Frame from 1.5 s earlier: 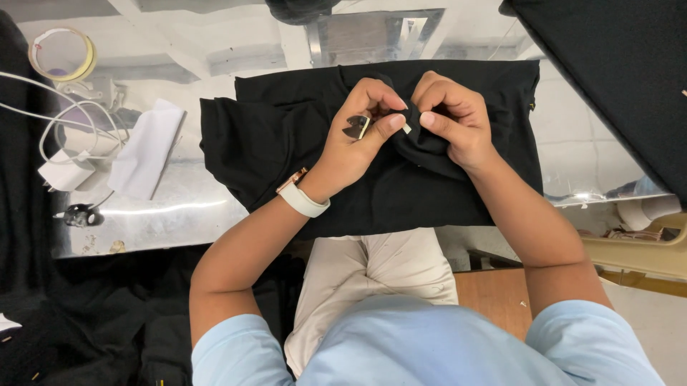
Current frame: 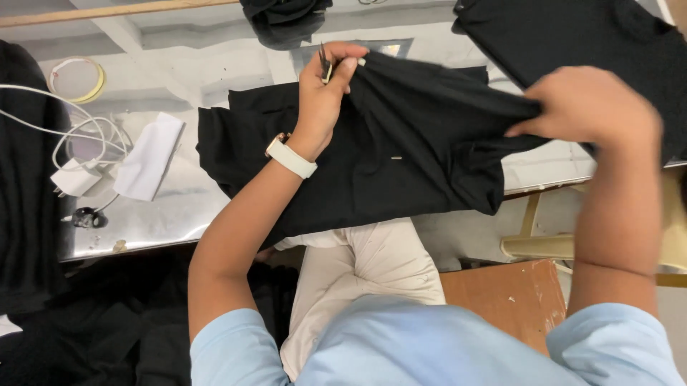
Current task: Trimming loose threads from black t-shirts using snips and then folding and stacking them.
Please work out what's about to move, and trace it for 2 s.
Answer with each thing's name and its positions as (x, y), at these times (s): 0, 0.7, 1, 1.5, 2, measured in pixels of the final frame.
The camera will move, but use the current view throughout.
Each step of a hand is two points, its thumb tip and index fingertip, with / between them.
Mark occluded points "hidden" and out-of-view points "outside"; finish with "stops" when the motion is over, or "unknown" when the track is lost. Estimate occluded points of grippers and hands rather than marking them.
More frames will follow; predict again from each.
black t-shirt: (370, 150) (367, 151) (386, 163) (358, 160) (371, 162)
black thread snips: (325, 68) (178, 167) (177, 189) stops
left hand: (354, 59)/(365, 56) (180, 167)/(160, 164) (384, 156)/(368, 129) (448, 128)/(434, 102) (344, 170)/(331, 131)
right hand: (506, 137)/(536, 123) (539, 84)/(542, 78) (524, 104)/(531, 96) (567, 85)/(541, 59) (434, 163)/(419, 140)

